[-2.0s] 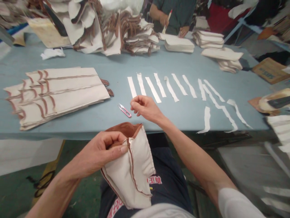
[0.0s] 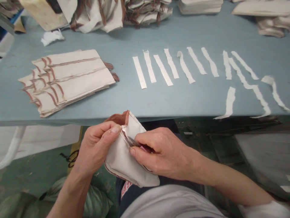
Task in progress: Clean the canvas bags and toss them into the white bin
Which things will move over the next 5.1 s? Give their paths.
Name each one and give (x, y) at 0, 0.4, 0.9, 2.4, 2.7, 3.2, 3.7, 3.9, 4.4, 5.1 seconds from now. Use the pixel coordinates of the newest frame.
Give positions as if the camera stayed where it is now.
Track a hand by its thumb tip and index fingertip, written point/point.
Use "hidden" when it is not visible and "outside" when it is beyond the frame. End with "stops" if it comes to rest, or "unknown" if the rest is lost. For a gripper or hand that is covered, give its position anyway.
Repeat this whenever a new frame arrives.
cream canvas bag with brown lining: (126, 153) (126, 154) (127, 153) (134, 149) (137, 148) (139, 148) (139, 145) (140, 146) (142, 144) (147, 141)
pink thread snips: (137, 144) (137, 143) (137, 139) (138, 129) (138, 125) (140, 121) (150, 123) (150, 123) (153, 117) (154, 113)
left hand: (121, 125)/(117, 144) (121, 126)/(116, 144) (122, 125)/(119, 142) (132, 130)/(128, 138) (140, 132)/(138, 140) (141, 133)/(139, 142) (139, 134)/(134, 143) (136, 133)/(135, 143) (136, 128)/(138, 137) (139, 128)/(145, 132)
right hand: (132, 150)/(150, 156) (131, 148)/(148, 155) (132, 145)/(148, 152) (141, 129)/(139, 134) (141, 126)/(140, 132) (141, 120)/(143, 130) (137, 127)/(141, 131) (139, 131)/(138, 133) (142, 126)/(144, 130) (146, 124)/(162, 126)

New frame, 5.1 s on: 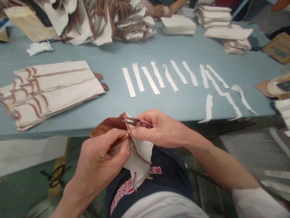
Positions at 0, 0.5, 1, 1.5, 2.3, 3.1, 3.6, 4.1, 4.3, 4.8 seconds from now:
cream canvas bag with brown lining: (131, 150) (133, 150) (132, 149) (133, 150) (133, 151) (130, 152) (120, 154) (135, 161) (149, 167) (159, 164)
pink thread snips: (138, 122) (138, 123) (138, 124) (137, 126) (135, 125) (135, 112) (113, 104) (117, 100) stops
left hand: (125, 138)/(131, 141) (125, 138)/(132, 138) (127, 138)/(132, 145) (131, 136)/(129, 150) (126, 135)/(120, 150) (126, 139)/(116, 157) (112, 142)/(112, 154) (122, 142)/(129, 149) (125, 139)/(128, 142) (128, 145)/(141, 153)
right hand: (131, 134)/(145, 135) (133, 136)/(144, 134) (135, 136)/(141, 136) (135, 138)/(140, 136) (134, 135)/(139, 133) (133, 110)/(131, 116) (109, 106)/(109, 104) (111, 168)/(112, 136) (116, 158)/(135, 138) (129, 161)/(150, 143)

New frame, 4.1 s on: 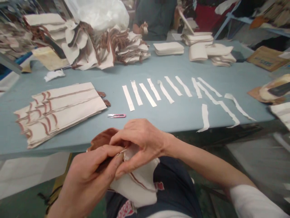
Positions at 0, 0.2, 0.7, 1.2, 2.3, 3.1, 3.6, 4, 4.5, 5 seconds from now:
cream canvas bag with brown lining: (132, 173) (146, 178) (154, 174) (146, 173) (140, 178) (138, 176) (134, 173) (137, 163) (150, 171) (155, 169)
left hand: (122, 154)/(127, 161) (124, 152)/(127, 155) (127, 157)/(139, 165) (123, 160)/(134, 162) (131, 162)/(125, 176) (132, 158)/(122, 170) (110, 174)/(104, 190) (113, 148)/(111, 153) (139, 153)/(136, 160) (136, 151)/(141, 156)
right hand: (111, 179)/(113, 150) (116, 170)/(133, 151) (126, 170)/(146, 155) (131, 167)/(140, 163) (140, 162)/(140, 169) (138, 158)/(137, 161) (143, 158)/(146, 144) (133, 157)/(137, 157) (139, 157)/(143, 150) (143, 168)/(146, 152)

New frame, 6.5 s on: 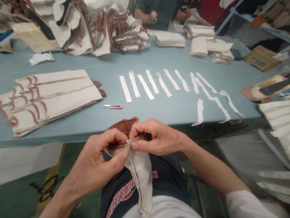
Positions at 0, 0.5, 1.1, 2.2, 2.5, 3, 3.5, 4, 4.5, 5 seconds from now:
cream canvas bag with brown lining: (137, 163) (139, 160) (138, 161) (140, 161) (139, 162) (138, 162) (139, 161) (137, 160) stops
left hand: (128, 145)/(126, 153) (126, 139)/(125, 142) (129, 139)/(127, 147) (129, 140)/(124, 150) (128, 142)/(123, 151) (126, 143)/(121, 152) (125, 140)/(119, 154) (127, 138)/(123, 147) (132, 139)/(124, 150) (126, 141)/(128, 144)
right hand: (127, 150)/(134, 147) (129, 141)/(136, 140) (128, 140)/(135, 140) (130, 144)/(135, 144) (131, 146)/(134, 147) (129, 145)/(133, 146) (128, 145)/(131, 145) (127, 139)/(131, 138) (127, 138)/(133, 135) (131, 140)/(130, 138)

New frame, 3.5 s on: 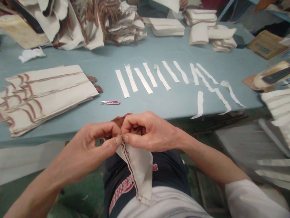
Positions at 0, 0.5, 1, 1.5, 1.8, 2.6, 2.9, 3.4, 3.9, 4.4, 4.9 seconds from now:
cream canvas bag with brown lining: (136, 156) (135, 154) (136, 152) (136, 153) (136, 155) (134, 154) (135, 152) (135, 152) (134, 155) (134, 155) (126, 155)
left hand: (121, 135)/(116, 149) (123, 134)/(120, 143) (129, 134)/(122, 145) (123, 136)/(125, 139) (122, 136)/(125, 138) (115, 140)/(126, 139) (122, 141)/(126, 136) (124, 139)/(124, 149) (130, 140)/(119, 151) (127, 145)/(119, 150) (119, 138)/(111, 151)
right hand: (124, 140)/(128, 140) (124, 135)/(128, 134) (123, 133)/(130, 130) (128, 135)/(126, 134) (128, 134)/(125, 133) (124, 135)/(130, 137) (134, 134)/(132, 139) (132, 134)/(131, 141) (133, 139)/(131, 145) (130, 136)/(126, 139) (115, 130)/(116, 130)

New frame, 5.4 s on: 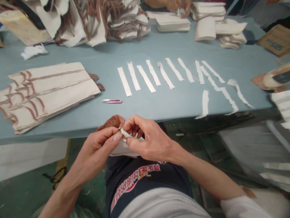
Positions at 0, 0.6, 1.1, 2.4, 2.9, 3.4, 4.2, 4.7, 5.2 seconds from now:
cream canvas bag with brown lining: (124, 140) (125, 144) (124, 143) hidden hidden (132, 148) (132, 148) (132, 148) (128, 149)
white fabric strip: (124, 82) (124, 82) (124, 82) (124, 82) (125, 88) (136, 94) (135, 126) (139, 130) (137, 121)
left hand: (126, 135)/(122, 147) (127, 135)/(125, 145) (130, 133)/(129, 142) unknown
right hand: (128, 141)/(126, 134) (133, 142)/(135, 142) (129, 140)/(137, 142) (130, 93)/(131, 95) (112, 75)/(115, 72) (129, 75)/(134, 94) (145, 131)/(141, 136) (144, 128)/(140, 124) (138, 117)/(140, 121)

